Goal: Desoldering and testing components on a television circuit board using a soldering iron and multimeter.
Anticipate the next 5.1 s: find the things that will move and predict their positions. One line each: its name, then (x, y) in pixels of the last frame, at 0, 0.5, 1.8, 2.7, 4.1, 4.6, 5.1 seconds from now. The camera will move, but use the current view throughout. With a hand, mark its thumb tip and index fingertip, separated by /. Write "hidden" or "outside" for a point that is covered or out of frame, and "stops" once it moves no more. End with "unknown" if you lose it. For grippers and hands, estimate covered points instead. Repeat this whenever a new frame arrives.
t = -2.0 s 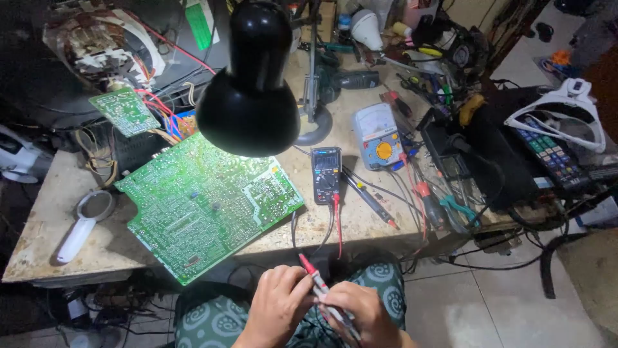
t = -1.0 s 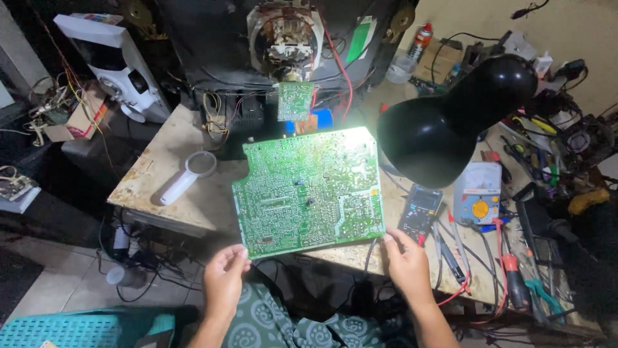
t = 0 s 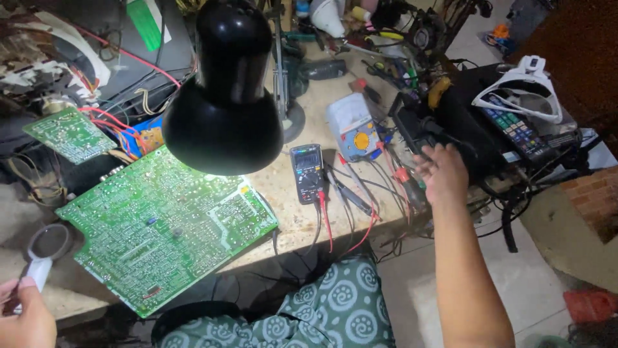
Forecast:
gray soldering iron: (446, 138) (435, 144) (375, 178) (364, 193) (256, 227) (252, 221) (253, 221)
black and yellow desoldering pump: (353, 195) (353, 195) (339, 176) (233, 269) (123, 294) (130, 268) (137, 261)
left hand: (24, 282)/(18, 283) (47, 301)/(37, 305) (325, 236)/(318, 215) (250, 267)/(242, 254) (103, 300)/(135, 305) (131, 270)/(138, 257) (118, 265)/(144, 252)
right hand: (440, 150)/(445, 146) (446, 155)/(452, 142) (344, 194)/(362, 184) (367, 213)/(368, 204) (312, 215)/(305, 203) (309, 213)/(302, 198) (303, 211)/(296, 199)

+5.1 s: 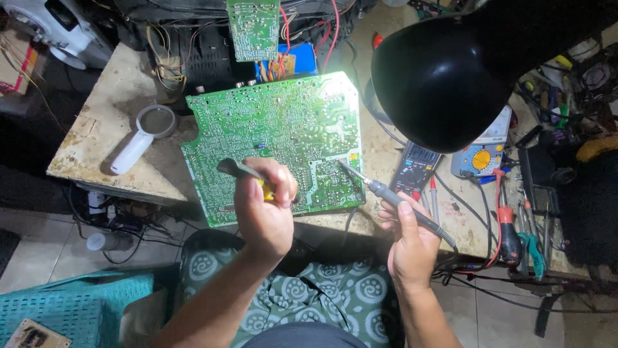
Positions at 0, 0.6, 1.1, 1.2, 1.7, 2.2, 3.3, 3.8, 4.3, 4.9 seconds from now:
gray soldering iron: (401, 204) (400, 202) (399, 201) (399, 201) (418, 203) (405, 207) (396, 212) (396, 214) (394, 214) (401, 212)
black and yellow desoldering pump: (253, 179) (289, 151) (291, 152) (292, 152) (287, 166) (261, 176) (275, 175) (283, 168) (289, 168) (280, 170)
left hand: (255, 179)/(277, 178) (310, 149)/(304, 135) (313, 150)/(305, 134) (312, 152)/(306, 136) (317, 174)/(306, 158) (262, 177)/(281, 182) (300, 173)/(284, 158) (306, 167)/(293, 154) (311, 166)/(299, 152) (302, 172)/(287, 157)
right hand: (405, 209)/(399, 193) (404, 207)/(398, 192) (404, 207)/(398, 192) (404, 207)/(398, 192) (422, 210)/(417, 193) (413, 216)/(408, 200) (402, 219)/(398, 204) (403, 219)/(397, 205) (401, 220)/(395, 207) (409, 220)/(403, 204)

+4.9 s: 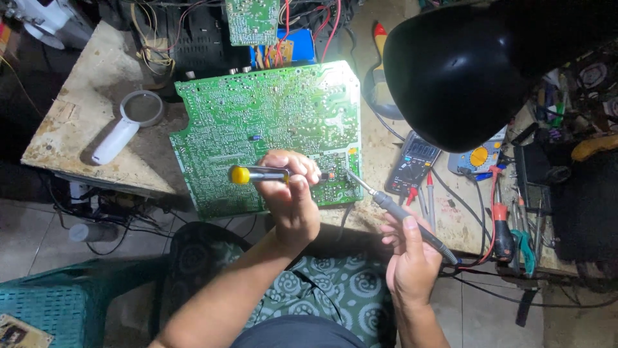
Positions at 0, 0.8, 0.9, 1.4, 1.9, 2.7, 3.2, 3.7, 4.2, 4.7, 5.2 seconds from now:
gray soldering iron: (402, 215) (394, 210) (394, 210) (394, 211) (395, 212) (402, 208) (393, 209) (392, 211) (394, 212) (394, 228) (381, 226)
black and yellow desoldering pump: (278, 175) (280, 179) (295, 191) (268, 174) (285, 162) (275, 169) (271, 154) (279, 157) (282, 162) (260, 172) (260, 161)
left hand: (302, 177)/(287, 160) (304, 194)/(302, 176) (306, 213)/(310, 193) (283, 183)/(291, 164) (310, 162)/(299, 148) (251, 174)/(297, 185) (292, 161)/(279, 130) (300, 155)/(289, 138) (302, 157)/(293, 146) (257, 162)/(279, 181) (278, 165)/(273, 142)
right hand: (410, 223)/(404, 206) (403, 218)/(396, 201) (402, 217)/(396, 201) (402, 217)/(395, 202) (403, 219)/(398, 204) (411, 217)/(406, 200) (402, 216)/(396, 201) (402, 219)/(395, 203) (403, 219)/(395, 204) (390, 239)/(396, 224) (372, 236)/(381, 221)

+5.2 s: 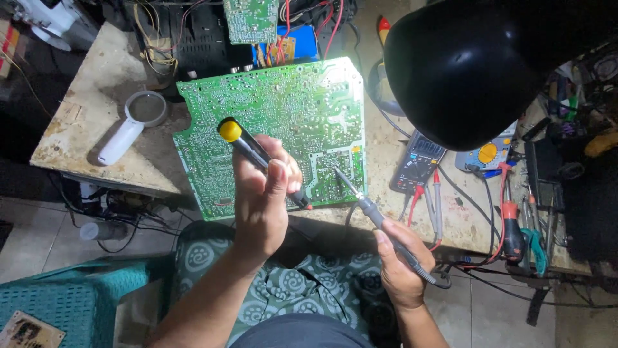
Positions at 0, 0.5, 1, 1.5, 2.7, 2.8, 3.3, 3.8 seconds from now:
gray soldering iron: (386, 227) (386, 227) (387, 225) (388, 226) (394, 229) (400, 232) (414, 248) (415, 262)
black and yellow desoldering pump: (263, 162) (255, 163) (285, 147) (291, 147) (105, 180) (82, 182) (69, 110) (114, 126)
left hand: (280, 167)/(276, 143) (248, 152)/(271, 156) (307, 148)/(294, 125) (311, 148)/(303, 126) (66, 168)/(102, 174) (53, 172)/(71, 165) (78, 86)/(74, 90) (78, 131)/(69, 132)
right hand: (377, 237)/(386, 223) (378, 237)/(385, 223) (379, 237)/(387, 221) (379, 238)/(386, 223) (390, 242)/(399, 225) (396, 243)/(402, 228) (411, 261)/(421, 248) (413, 288)/(425, 258)

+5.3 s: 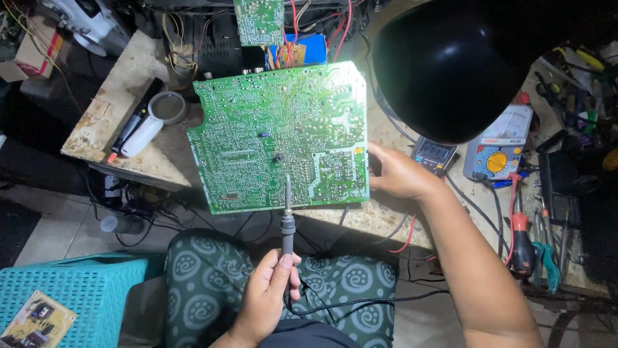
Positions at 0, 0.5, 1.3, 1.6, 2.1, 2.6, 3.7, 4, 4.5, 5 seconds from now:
gray soldering iron: (288, 242) (290, 241) (299, 242) (308, 239) (310, 235) (315, 232) stops
left hand: (286, 260)/(300, 264) (289, 259)/(302, 262) (297, 259)/(309, 263) (306, 258)/(316, 263) (310, 252)/(318, 257) (314, 250)/(320, 257) (313, 243)/(321, 253) stops
right hand: (365, 186)/(350, 148) (351, 174)/(348, 159) (351, 177)/(350, 141) (351, 179)/(346, 144) (344, 173)/(342, 151) (346, 173)/(342, 148) (348, 173)/(343, 151) (347, 175)/(343, 152) stops

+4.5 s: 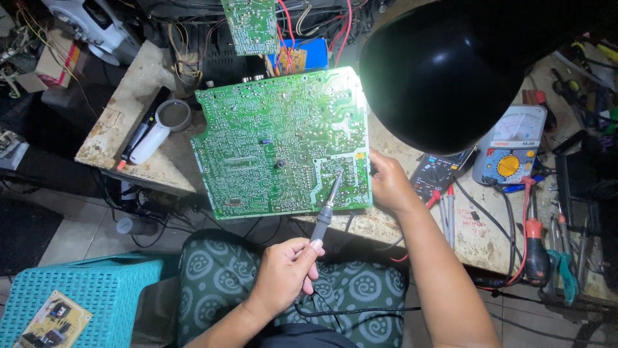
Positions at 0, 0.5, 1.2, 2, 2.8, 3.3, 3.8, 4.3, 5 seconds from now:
large green circuit board: (283, 144) (282, 143) (284, 144) (280, 147) (280, 147) (280, 147) (280, 147) (280, 147) (287, 160)
gray soldering iron: (318, 234) (317, 234) (311, 252) (360, 256) (399, 238) (392, 237) (395, 238) (505, 265) (523, 259)
left hand: (315, 248)/(323, 259) (315, 248)/(323, 259) (308, 272)/(321, 276) (355, 278)/(359, 279) (262, 258)/(266, 254) (244, 251)/(246, 247) (239, 250)/(241, 242) (307, 249)/(317, 236) (327, 231)/(329, 221)
right hand: (351, 177)/(349, 155) (352, 182)/(348, 160) (358, 185)/(368, 148) (364, 283)/(363, 273) (407, 263)/(412, 244) (399, 259)/(404, 242) (403, 261)/(408, 244) (516, 299)/(529, 282) (524, 292)/(533, 278)

